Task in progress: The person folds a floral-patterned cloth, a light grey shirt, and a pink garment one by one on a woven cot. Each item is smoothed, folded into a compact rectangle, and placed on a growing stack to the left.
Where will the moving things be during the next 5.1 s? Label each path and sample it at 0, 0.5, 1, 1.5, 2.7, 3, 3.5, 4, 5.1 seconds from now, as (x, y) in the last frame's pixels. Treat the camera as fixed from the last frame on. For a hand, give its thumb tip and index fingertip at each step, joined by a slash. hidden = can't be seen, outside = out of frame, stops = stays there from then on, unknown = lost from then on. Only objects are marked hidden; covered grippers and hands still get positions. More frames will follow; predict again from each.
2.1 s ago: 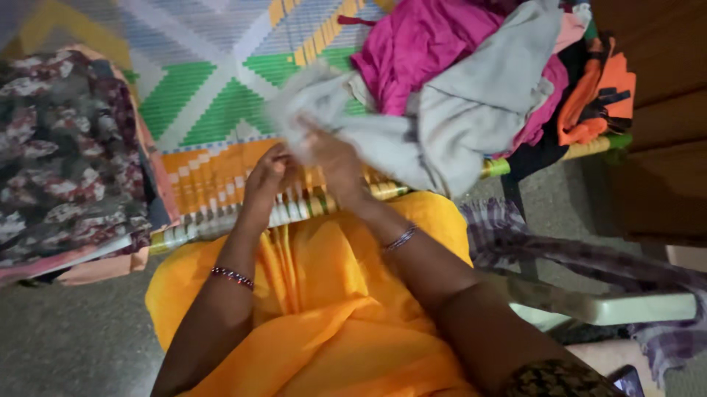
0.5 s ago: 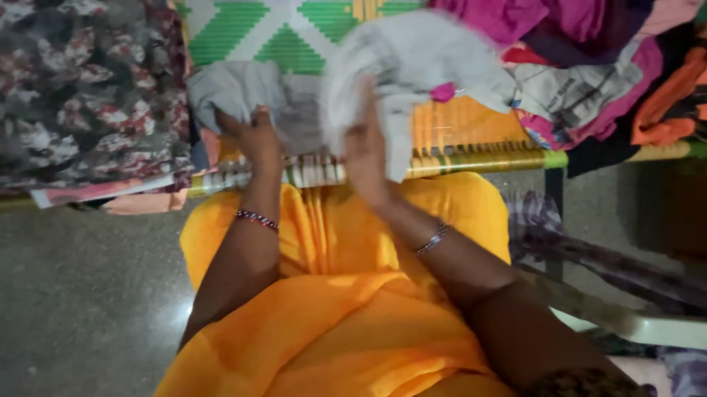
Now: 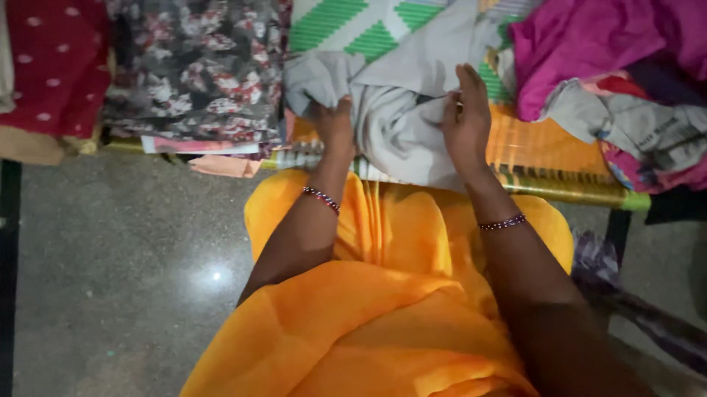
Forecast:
light grey trousers: (403, 105) (428, 104) (530, 59) (564, 94) (556, 175) (544, 181) (550, 198) (556, 199) (576, 190)
left hand: (349, 97)/(327, 93) (340, 85)/(342, 90) (354, 91)/(363, 83) (364, 160)/(364, 135) (367, 217)/(378, 197) (354, 199)/(325, 153) (327, 171)/(280, 119) (386, 253)/(385, 215) (283, 278)/(324, 287)
right hand: (448, 98)/(457, 65) (468, 91)/(466, 62) outside (481, 132)/(497, 93) (424, 188)/(435, 149) (441, 196)/(457, 143) (409, 245)/(408, 187) (386, 256)/(384, 195) (664, 205)/(653, 174)

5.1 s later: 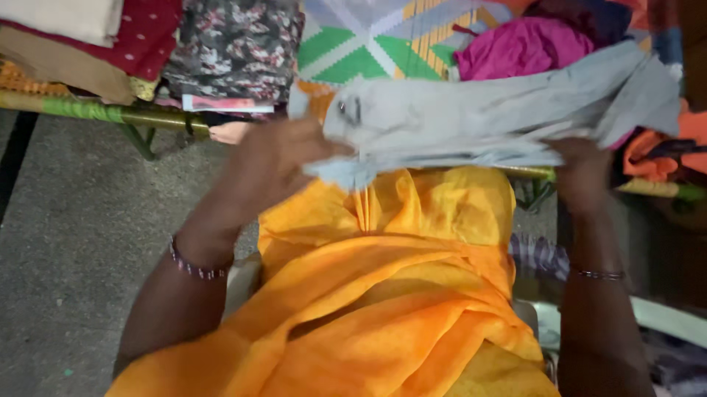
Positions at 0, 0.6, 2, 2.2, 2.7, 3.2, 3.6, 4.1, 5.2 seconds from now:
light grey trousers: (492, 119) (483, 147) (446, 188) (457, 179) (465, 175) (449, 167) (453, 149) (445, 154) (430, 162)
left hand: (315, 156)/(347, 145) (317, 219)/(342, 202) (320, 167)/(303, 193) (328, 168)/(328, 181) (339, 171)/(346, 168) (262, 139)/(276, 131) (245, 140)/(257, 121) (242, 131)/(254, 118) (232, 130)/(245, 116)
right hand: (556, 161)/(544, 140) (534, 176)/(528, 171) (381, 288)/(354, 279) (395, 280)/(364, 281) (395, 300)/(363, 306) (393, 293)/(360, 296) (467, 165)/(455, 152) (406, 200)/(411, 162) (396, 229)/(381, 218)

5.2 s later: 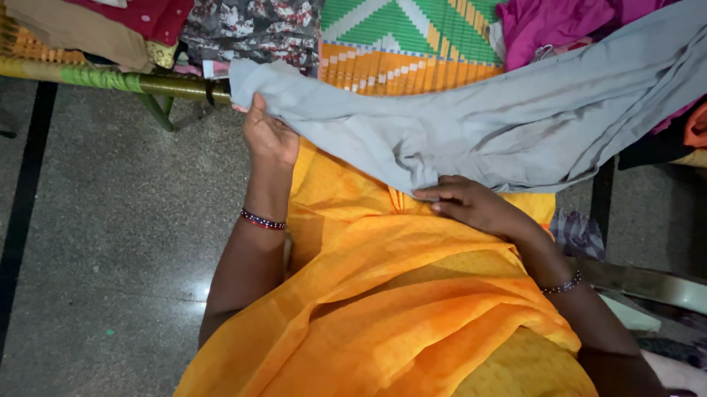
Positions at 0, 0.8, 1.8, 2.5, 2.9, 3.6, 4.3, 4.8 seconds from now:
light grey trousers: (475, 132) (494, 125) (518, 131) (468, 118) (466, 121) (457, 120) (458, 124) (449, 107)
left hand: (253, 94)/(266, 79) (280, 89)/(299, 71) (387, 160)/(376, 138) (278, 98)/(286, 82) (278, 101)/(280, 81) (259, 104)/(266, 85) (243, 104)/(250, 82) (224, 113)/(234, 92)
right hand: (432, 208)/(415, 195) (404, 201)/(400, 148) (366, 159)/(368, 128) (577, 115)/(629, 102) (556, 150)/(607, 136) (615, 146)/(613, 145) (658, 127)/(645, 114) (507, 95)/(507, 85)

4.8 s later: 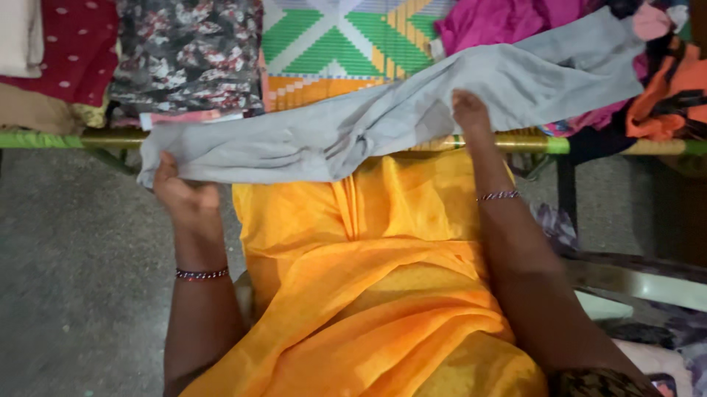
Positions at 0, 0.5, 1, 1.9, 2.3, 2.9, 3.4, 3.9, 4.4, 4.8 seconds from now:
light grey trousers: (398, 116) (403, 112) (405, 112) (418, 106) (444, 99) (413, 105) (394, 101) (428, 121) (412, 119) (405, 119)
left hand: (161, 150)/(171, 127) (166, 144)/(173, 125) (166, 147)/(179, 127) (294, 171)/(280, 137) (308, 167)/(279, 125) (307, 128)/(302, 116) (294, 148)/(267, 125) (313, 165)/(295, 128) (291, 150)/(302, 131) (279, 132)/(284, 139)
right hand: (457, 96)/(455, 86) (369, 157)/(367, 122) (361, 107)/(363, 96) (284, 197)/(286, 152) (334, 105)/(328, 102) (305, 97)/(287, 79) (435, 49)/(403, 38) (473, 126)/(483, 108) (471, 134)/(484, 121) (466, 128)/(486, 112)

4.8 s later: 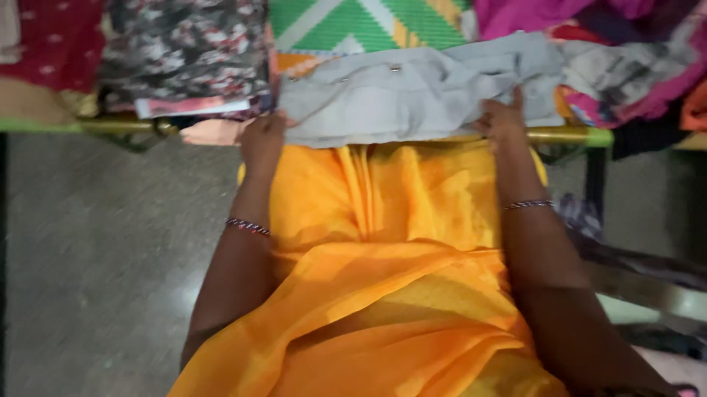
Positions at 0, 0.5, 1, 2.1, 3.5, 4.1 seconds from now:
light grey trousers: (420, 96) (407, 96) (394, 101) (394, 96) (401, 85) (408, 75)
left hand: (282, 114)/(288, 121) (269, 130)/(282, 116) (267, 132)/(277, 123) (257, 127)/(249, 106) (272, 104)/(275, 81) (388, 101)/(364, 58)
right hand: (489, 104)/(513, 86) (415, 147)/(407, 144) (485, 77)/(487, 71) (489, 54)/(488, 47) (385, 138)/(377, 94) (417, 78)/(392, 81)

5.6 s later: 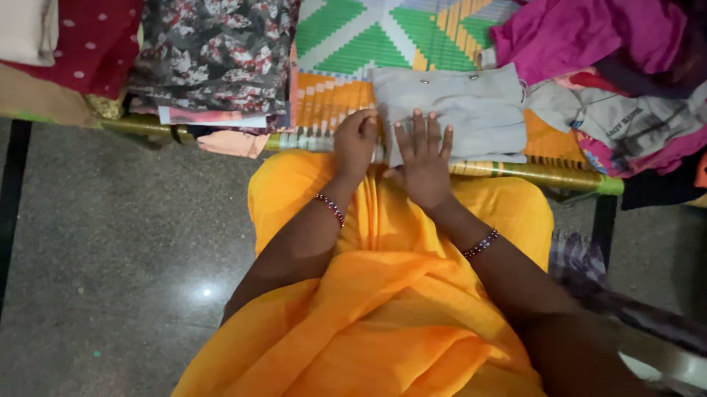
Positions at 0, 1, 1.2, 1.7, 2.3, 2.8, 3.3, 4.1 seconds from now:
light grey trousers: (451, 116) (449, 130) (448, 129) (448, 133) (453, 132) (436, 139) (426, 143) (425, 135)
left hand: (368, 120)/(370, 112) (379, 116)/(378, 115) (387, 116)/(386, 116) (385, 111)/(387, 112) (389, 118)/(390, 119) (358, 111)/(358, 108) (408, 144)/(407, 103) (379, 117)/(378, 101)
right hand: (386, 169)/(403, 123) (429, 169)/(431, 135) (430, 164)/(438, 133) (442, 167)/(445, 136) (446, 162)/(454, 136) (410, 200)/(398, 174) (471, 140)/(500, 123) (446, 176)/(461, 148)

